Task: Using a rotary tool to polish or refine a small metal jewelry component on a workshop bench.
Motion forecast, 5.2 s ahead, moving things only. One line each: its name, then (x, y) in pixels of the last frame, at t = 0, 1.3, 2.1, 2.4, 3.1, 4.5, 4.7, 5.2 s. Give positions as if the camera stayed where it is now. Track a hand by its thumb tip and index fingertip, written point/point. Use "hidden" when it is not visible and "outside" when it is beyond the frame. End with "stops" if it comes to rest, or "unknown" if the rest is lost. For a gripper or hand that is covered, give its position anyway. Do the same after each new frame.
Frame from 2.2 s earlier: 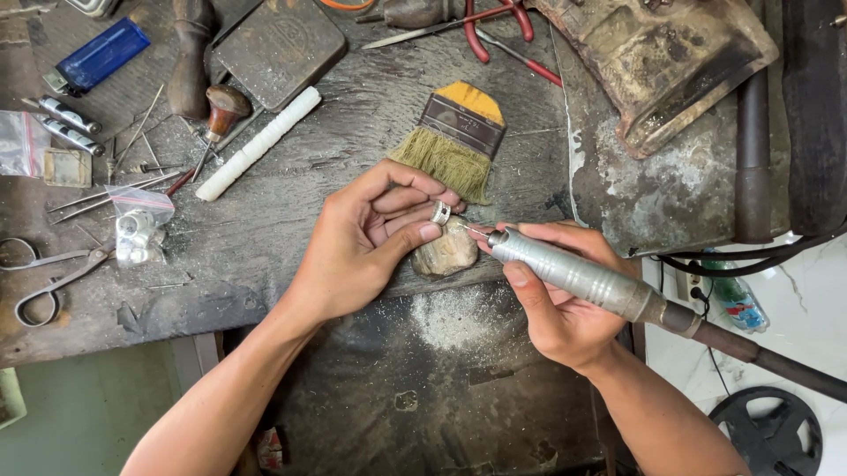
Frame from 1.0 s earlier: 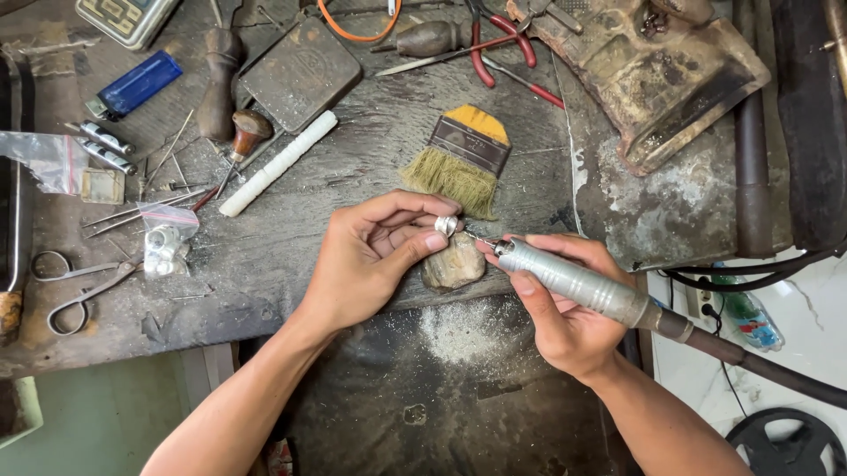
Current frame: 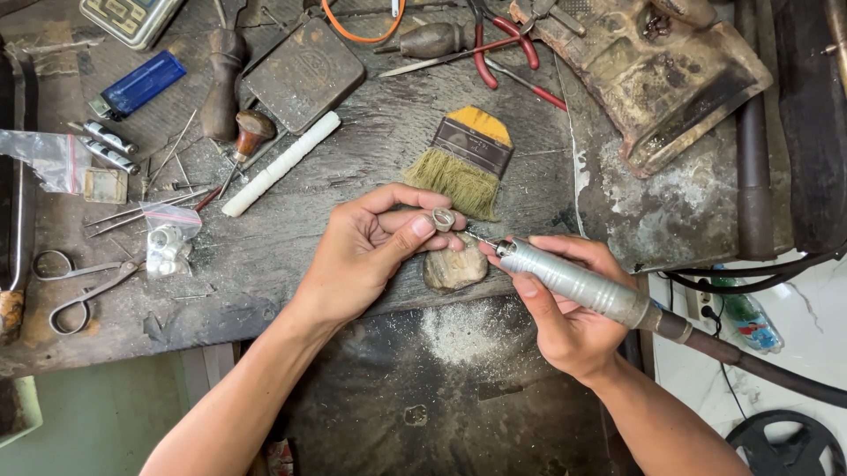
small silver ring: (442, 219) (442, 225) (428, 247) (408, 305) (425, 386) (411, 383) stops
silver rotary tool handpiece: (580, 284) (587, 246) stops
yellow-handled paintbrush: (464, 156) (464, 156) (451, 160) (485, 227) (392, 184) (334, 216) (318, 244) (346, 283)
left hand: (430, 224)/(446, 206) (439, 240)/(431, 182) (438, 257)/(414, 207) (414, 312)/(421, 293) (430, 394)/(422, 395) (409, 386)/(412, 378) stops
right hand: (521, 280)/(540, 243) (610, 277)/(567, 245) (462, 208)/(469, 81) (500, 243)/(542, 198) (430, 224)/(391, 158) (391, 212)/(307, 197) (366, 247)/(283, 254) (389, 277)/(336, 280)

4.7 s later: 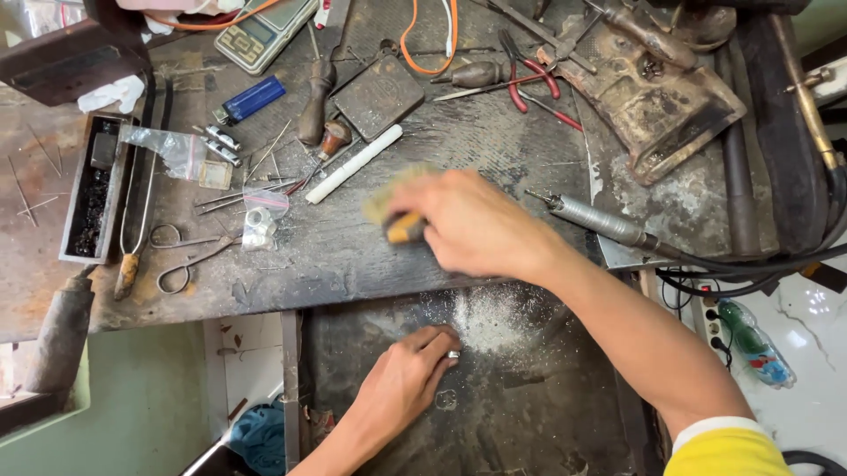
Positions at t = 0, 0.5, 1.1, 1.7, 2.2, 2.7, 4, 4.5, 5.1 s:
small silver ring: (453, 354) (452, 356) (453, 357) (453, 359) (456, 361) hidden (501, 352) (498, 345) (493, 322)
yellow-handled paintbrush: (400, 212) (418, 243) (398, 276) (310, 302) (441, 293) (535, 312) (539, 203) (554, 246) (554, 300)
left hand: (452, 358)/(453, 351) (452, 358)/(451, 352) (448, 363)/(449, 354) (448, 362)/(450, 355) (455, 364)/(455, 358) (501, 394)/(516, 382) (507, 360)/(503, 349) (503, 351)/(501, 342) (502, 335)/(502, 318)
right hand: (433, 218)/(370, 220) (453, 239)/(404, 248) (430, 289)/(413, 279) (363, 290)/(292, 309) (467, 301)/(436, 292) (528, 314)/(534, 285) (584, 213)/(533, 210) (615, 263)/(564, 263) (596, 330)/(569, 307)

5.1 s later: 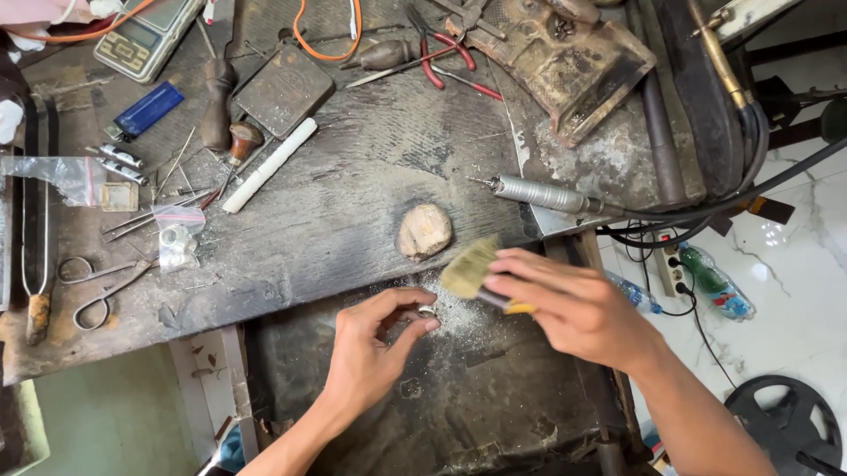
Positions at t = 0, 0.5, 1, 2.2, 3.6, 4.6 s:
small silver ring: (426, 309) hidden hidden (415, 185) (411, 191) (413, 194)
yellow-handled paintbrush: (484, 278) (461, 295) (452, 274) (505, 90) stops
left hand: (437, 321)/(435, 304) (418, 305)/(416, 291) (415, 285)/(397, 259) (414, 202)/(405, 161) (416, 208)/(411, 178) (419, 209)/(409, 179)
right hand: (532, 300)/(496, 284) (485, 309)/(481, 285) (488, 277)/(476, 260) (446, 263)/(457, 250) (432, 268)/(438, 256) (477, 224)/(487, 186)

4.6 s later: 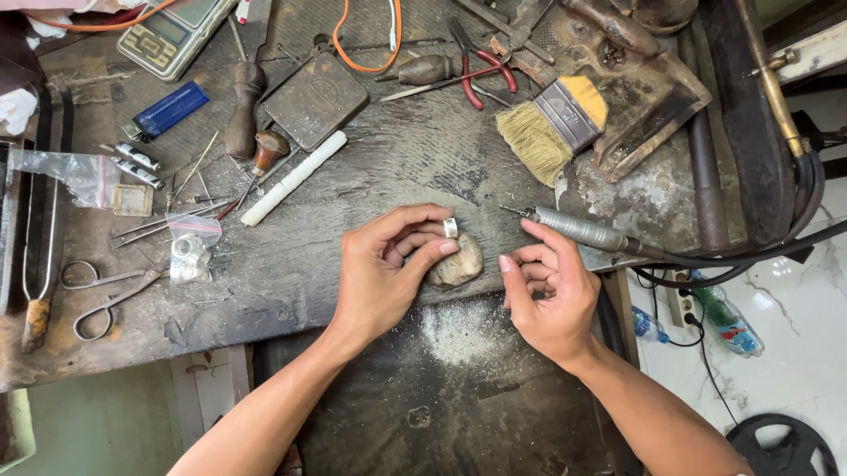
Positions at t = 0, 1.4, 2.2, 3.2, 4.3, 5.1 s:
silver rotary tool handpiece: (580, 230) (576, 230) (639, 343) (593, 247) (569, 253) (568, 242)
left hand: (455, 244)/(447, 211) (458, 248)/(448, 208) (455, 250)/(456, 226) (456, 242)/(467, 229) (463, 243)/(456, 237) (453, 233)/(437, 242)
right hand: (511, 260)/(526, 222) (554, 246)/(564, 215) (638, 333)/(633, 333) (558, 244)/(614, 229) (542, 253)/(597, 236) (537, 240)/(589, 227)

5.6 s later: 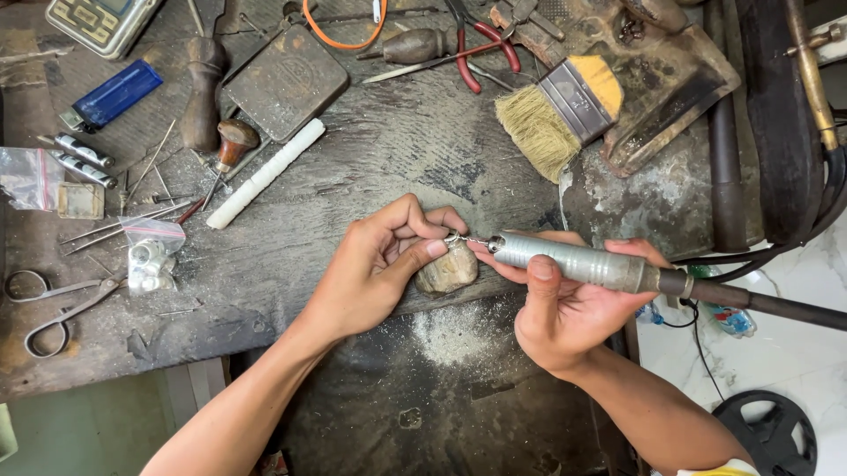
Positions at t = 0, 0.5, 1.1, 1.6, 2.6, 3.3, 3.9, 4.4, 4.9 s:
silver rotary tool handpiece: (572, 260) (571, 261) (571, 263) (578, 260) (584, 246) (569, 263) stops
right hand: (539, 259)/(599, 249) (539, 259)/(599, 249) (534, 260)/(597, 250) (545, 252)/(608, 239) (548, 252)/(557, 227) (521, 260)/(554, 237) (517, 259)/(551, 235) (509, 258)/(545, 238) (509, 259)/(544, 238)

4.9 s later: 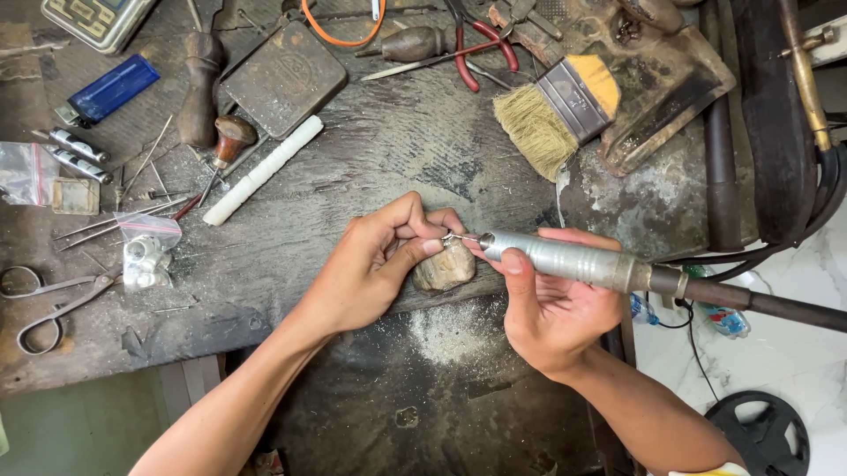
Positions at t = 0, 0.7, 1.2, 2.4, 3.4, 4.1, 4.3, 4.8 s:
right hand: (506, 256)/(541, 235) (510, 255)/(547, 231) (503, 255)/(542, 234) (506, 254)/(550, 231) (493, 250)/(532, 229) stops

